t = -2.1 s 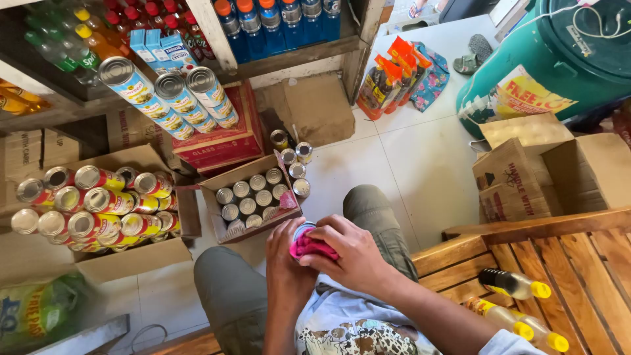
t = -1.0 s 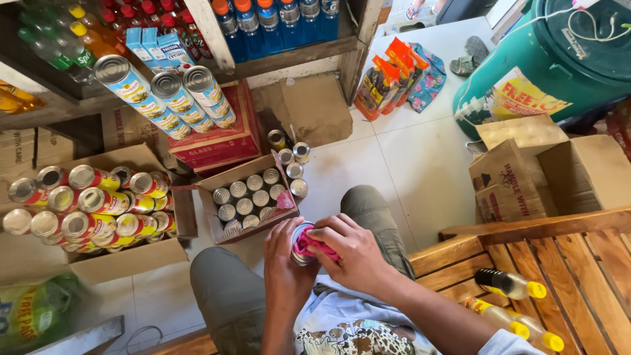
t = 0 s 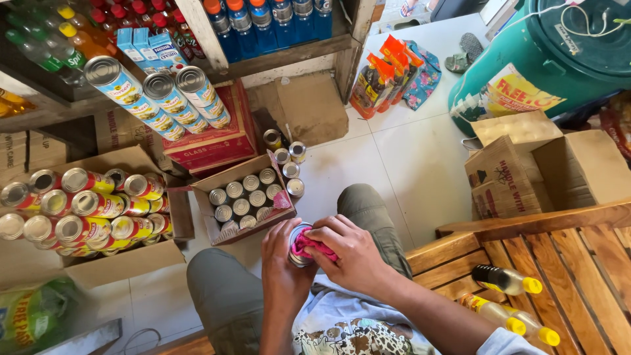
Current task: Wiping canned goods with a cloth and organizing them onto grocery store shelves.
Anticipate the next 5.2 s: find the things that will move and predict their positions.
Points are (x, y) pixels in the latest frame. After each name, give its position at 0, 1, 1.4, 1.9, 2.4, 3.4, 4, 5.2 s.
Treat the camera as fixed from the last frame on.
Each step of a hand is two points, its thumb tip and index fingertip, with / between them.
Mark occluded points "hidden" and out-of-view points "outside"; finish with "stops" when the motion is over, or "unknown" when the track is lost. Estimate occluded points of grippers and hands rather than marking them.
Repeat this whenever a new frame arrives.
pink cloth: (313, 247) (312, 251) (311, 252) (313, 247) (317, 240) (318, 238) (315, 252) (333, 236)
right hand: (311, 253)/(308, 240) (308, 260)/(307, 246) (308, 260)/(306, 246) (311, 254)/(311, 242) (313, 246)/(312, 232) (313, 244)/(313, 229) (312, 258)/(310, 244) (327, 241)/(334, 225)

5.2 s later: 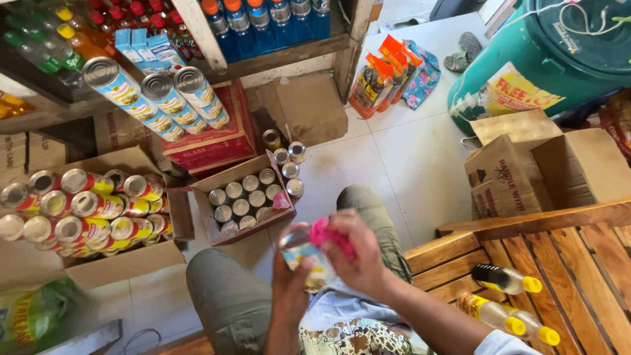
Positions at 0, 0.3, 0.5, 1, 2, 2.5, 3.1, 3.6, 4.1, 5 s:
can with light blue and white label: (305, 256) (293, 251) (308, 255) (310, 255) (303, 251) (312, 257) (307, 253) (305, 250) (305, 245) (294, 246)
pink cloth: (330, 238) (321, 255) (335, 228) (330, 217) (330, 228) (332, 243) (334, 235) (331, 237) (328, 234) (332, 248)
left hand: (310, 260)/(299, 227) (290, 245)/(287, 223) (307, 251)/(301, 222) (323, 255)/(300, 224) (290, 241)/(287, 217) (317, 255)/(305, 222) (319, 254)/(296, 226) (300, 247)/(289, 222) (283, 241)/(291, 218) (297, 257)/(292, 231)
right hand: (324, 243)/(331, 227) (313, 264)/(318, 243) (329, 229)/(333, 215) (324, 217)/(328, 207) (322, 222)/(326, 212) (328, 216)/(319, 216) (328, 221)/(327, 219) (328, 219)/(328, 217) (322, 210)/(318, 212) (329, 233)/(330, 228)

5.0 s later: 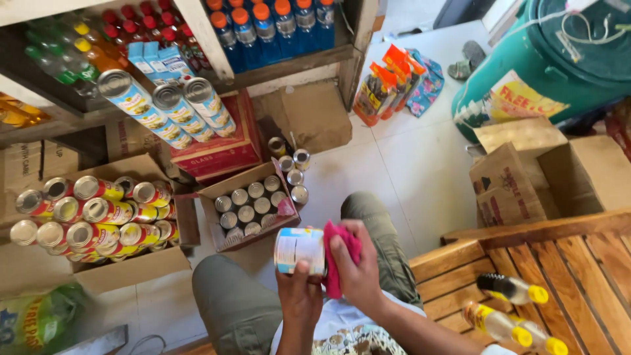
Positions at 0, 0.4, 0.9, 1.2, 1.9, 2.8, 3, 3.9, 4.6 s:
can with light blue and white label: (300, 250) (299, 255) (300, 248) (299, 253) (294, 257) (296, 259) (295, 252) (293, 252) (286, 254)
pink cloth: (337, 252) (341, 247) (329, 259) (338, 248) (330, 259) (332, 254) (324, 277) (318, 277) (327, 255)
left hand: (303, 261)/(298, 236) (294, 264)/(291, 238) (288, 255)/(304, 239) (290, 261)/(295, 239) (277, 264)/(293, 243) (283, 264)/(295, 247) (279, 258)/(292, 246) (278, 261)/(293, 247) (271, 261)/(280, 241)
right hand: (335, 238)/(336, 233) (331, 247)/(335, 238) (321, 265)/(328, 253) (329, 247)/(338, 232) (323, 259)/(328, 249) (323, 252)/(331, 238) (314, 285)/(322, 260) (317, 279)/(317, 264) (325, 258)/(324, 240)

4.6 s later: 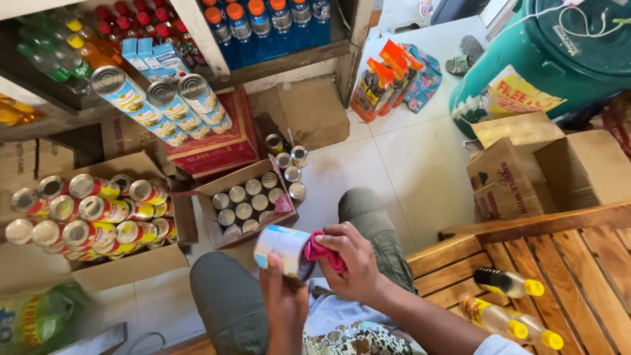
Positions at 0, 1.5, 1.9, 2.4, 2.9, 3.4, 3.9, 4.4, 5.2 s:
can with light blue and white label: (284, 251) (288, 253) (292, 252) (284, 252) (297, 255) (294, 262) (294, 258) (279, 255) (291, 260)
pink cloth: (324, 252) (330, 249) (323, 262) (326, 249) (329, 298) (345, 288) (339, 283) (331, 266) (326, 261)
left hand: (269, 258)/(277, 239) (278, 256)/(284, 242) (284, 253)/(291, 242) (281, 261)/(264, 238) (308, 271)/(271, 233) (314, 276)/(270, 241) (316, 271)/(269, 239) (293, 259)/(253, 242) (281, 259)/(271, 243)
right hand: (322, 255)/(322, 237) (324, 249)/(325, 233) (323, 271)/(315, 251) (316, 244)/(313, 234) (314, 254)/(307, 252) (332, 249)/(327, 254) (331, 261)/(330, 260) (323, 271)/(325, 260) (321, 263)/(319, 250)

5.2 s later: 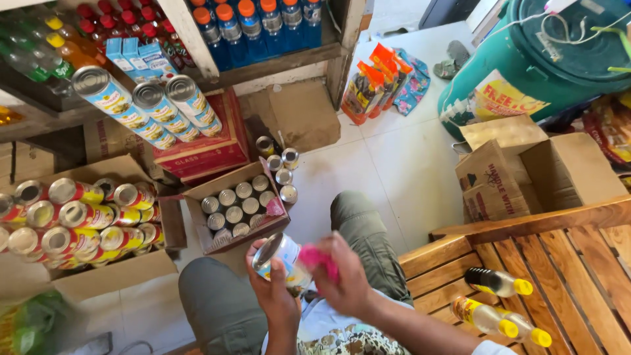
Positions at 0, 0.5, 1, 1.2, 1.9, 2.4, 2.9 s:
can with light blue and white label: (283, 261) (290, 268) (285, 253) (281, 254) (307, 270) (313, 269) (313, 264)
pink cloth: (318, 261) (320, 297) (326, 313) (333, 279) (312, 277) (322, 262) (324, 279)
left hand: (273, 261)/(263, 244) (260, 282)/(273, 239) (301, 266)/(257, 242) (306, 265)/(260, 241) (324, 279)/(304, 242) stops
right hand: (314, 264)/(312, 250) (313, 248)/(303, 247) (313, 269)/(303, 284) (332, 240)/(317, 253) (313, 282)/(305, 265) (318, 264)/(318, 248) (324, 282)/(322, 266)

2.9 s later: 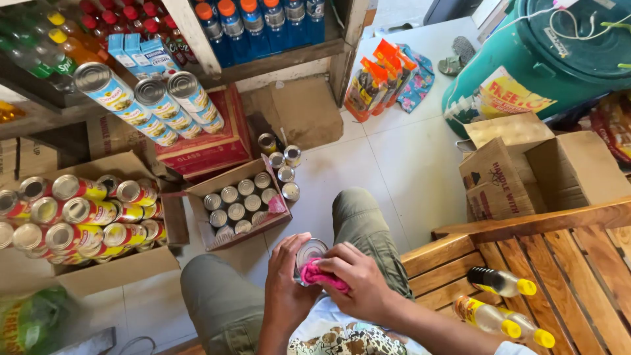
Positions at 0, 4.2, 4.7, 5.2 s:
can with light blue and white label: (312, 260) (184, 67) (213, 91) (217, 129)
pink cloth: (321, 276) hidden (412, 245) hidden
left hand: (323, 277)/(305, 237) (205, 77)/(160, 65) (231, 95)/(189, 85) (234, 135)/(199, 132)

